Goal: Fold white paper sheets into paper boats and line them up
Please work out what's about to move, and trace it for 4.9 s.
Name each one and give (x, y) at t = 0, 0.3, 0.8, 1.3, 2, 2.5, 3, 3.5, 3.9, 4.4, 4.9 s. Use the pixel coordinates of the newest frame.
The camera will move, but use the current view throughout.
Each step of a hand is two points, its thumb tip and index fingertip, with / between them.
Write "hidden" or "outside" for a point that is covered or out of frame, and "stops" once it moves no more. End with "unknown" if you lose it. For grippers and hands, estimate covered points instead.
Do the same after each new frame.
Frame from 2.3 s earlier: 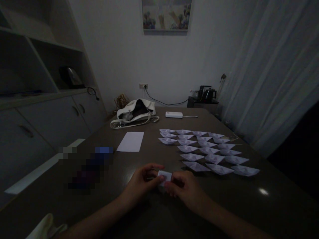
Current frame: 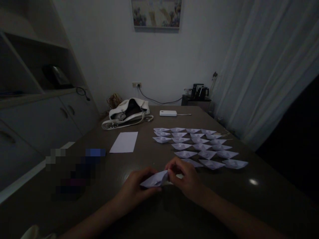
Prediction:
white paper boat: (156, 179) (159, 176) (158, 176) (156, 179) (160, 177) (160, 175) (159, 179) (159, 185) (160, 180) (159, 184) (158, 176)
left hand: (163, 188)/(161, 178) (159, 180)/(159, 179) (162, 181)/(157, 180) (156, 183)/(159, 175) (162, 184)/(162, 178) (159, 175)/(161, 171) (162, 179)/(159, 173) (163, 177)/(159, 187) (161, 175)/(157, 185) (163, 180)/(158, 186) (161, 183)/(161, 175)
right hand: (167, 171)/(168, 172) (164, 175)/(165, 172) (159, 177)/(161, 184) (161, 177)/(162, 168) (158, 180)/(163, 173) (163, 174)/(161, 171) (161, 175)/(159, 176) (159, 176)/(163, 183) (162, 171)/(166, 177) (162, 174)/(164, 179) (162, 174)/(163, 171)

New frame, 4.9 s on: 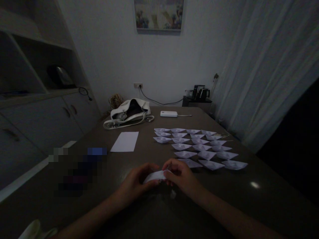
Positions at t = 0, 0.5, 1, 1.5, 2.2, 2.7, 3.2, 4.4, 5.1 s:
left hand: (160, 182)/(160, 174) (162, 185)/(159, 176) (162, 183)/(159, 178) (164, 185)/(158, 180) (163, 180)/(159, 179) (162, 181)/(157, 181) (155, 176)/(157, 175) (153, 175)/(156, 177) (154, 175)/(160, 174)
right hand: (162, 173)/(163, 171) (159, 176)/(159, 171) (159, 175)/(158, 174) (157, 177)/(157, 178) (159, 174)/(158, 176) (159, 174)/(158, 178) (163, 168)/(162, 176) (159, 180)/(150, 177) (160, 172)/(160, 180)

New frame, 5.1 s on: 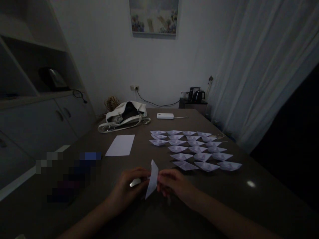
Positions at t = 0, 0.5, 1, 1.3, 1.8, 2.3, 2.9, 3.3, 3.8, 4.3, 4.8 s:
white paper boat: (153, 179) (155, 171) (162, 146) (162, 147) (158, 148) stops
white paper sheet: (121, 145) (121, 145) (121, 145) (121, 145) (121, 145) (121, 145) (121, 144) (122, 144) (121, 141) (120, 134) (144, 179)
left hand: (150, 180)/(156, 178) (148, 173)/(151, 173) (157, 149)/(159, 148) (158, 150)/(159, 149) (106, 157)/(118, 143) (109, 157)/(115, 149) (115, 154)/(118, 149) (111, 155)/(117, 150) (114, 149)/(115, 150) (116, 136)/(117, 136) (145, 152)/(144, 153)
right hand: (156, 176)/(156, 185) (154, 182)/(155, 182) (156, 195)/(151, 195) (156, 195)/(151, 195) (156, 196)/(152, 197) (156, 195)/(153, 196) (156, 196)/(152, 198) (155, 196)/(153, 197) (156, 196)/(153, 198) (155, 195)/(152, 195) (164, 172)/(165, 178)

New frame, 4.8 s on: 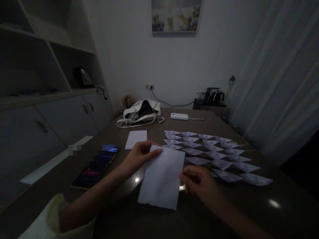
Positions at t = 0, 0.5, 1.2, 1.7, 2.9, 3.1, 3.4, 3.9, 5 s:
white paper sheet: (162, 177) (171, 171) (170, 181) (170, 183) (171, 197) (173, 197) (170, 197) (176, 193) (175, 195)
left hand: (162, 151)/(160, 152) (165, 166)/(164, 160) (168, 171)/(163, 173) (167, 171)/(164, 177) (168, 181)/(158, 191) (166, 177)/(157, 186) (167, 183)/(161, 186) (168, 180)/(170, 182) (172, 179)/(165, 183)
right hand: (179, 174)/(180, 180) (181, 168)/(182, 167) (187, 175)/(176, 173) (177, 172)/(179, 176) (176, 184)/(176, 189) (176, 182)/(176, 187) (174, 182)/(173, 185) (172, 178)/(178, 181) (172, 177)/(171, 180)

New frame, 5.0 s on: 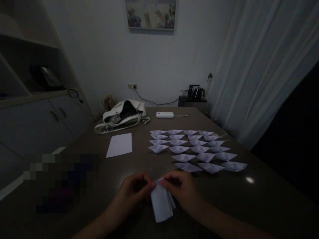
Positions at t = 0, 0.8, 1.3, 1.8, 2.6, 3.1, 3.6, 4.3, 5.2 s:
white paper sheet: (161, 201) (160, 203) (161, 199) (159, 199) (162, 195) (161, 192) (155, 203) (154, 206) (157, 197)
left hand: (158, 183)/(152, 189) (160, 185)/(152, 193) (157, 184)/(152, 188) (157, 179)/(151, 193) (161, 194)/(155, 216) (158, 187)/(154, 206) (153, 177)/(152, 192) (163, 208)/(166, 181) (143, 193)/(152, 189)
right hand: (159, 181)/(159, 184) (157, 186)/(154, 183) (160, 182)/(158, 184) (160, 182)/(158, 181) (160, 179)/(162, 187) (164, 176)/(170, 192) (161, 190)/(155, 182) (155, 198)/(152, 192) (170, 190)/(157, 186)

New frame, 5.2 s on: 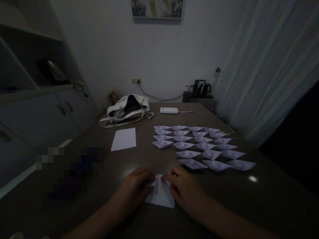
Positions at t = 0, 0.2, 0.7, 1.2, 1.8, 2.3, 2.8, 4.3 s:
white paper sheet: (160, 191) (162, 192) (163, 195) (161, 197) (160, 199) (160, 200) (163, 200) (164, 199)
left hand: (146, 187)/(156, 183) (150, 190)/(160, 187) (156, 197)/(164, 193) (156, 198)/(163, 198) (160, 199)/(164, 199) (156, 196)/(163, 197) (157, 197)/(164, 201) (158, 195)/(162, 201)
right hand: (173, 185)/(161, 180) (174, 181)/(162, 172) (167, 182)/(166, 182) (163, 193)/(162, 194) (161, 203)/(163, 200) (165, 202)/(161, 204) (164, 181)/(163, 185) (170, 201)/(176, 191)

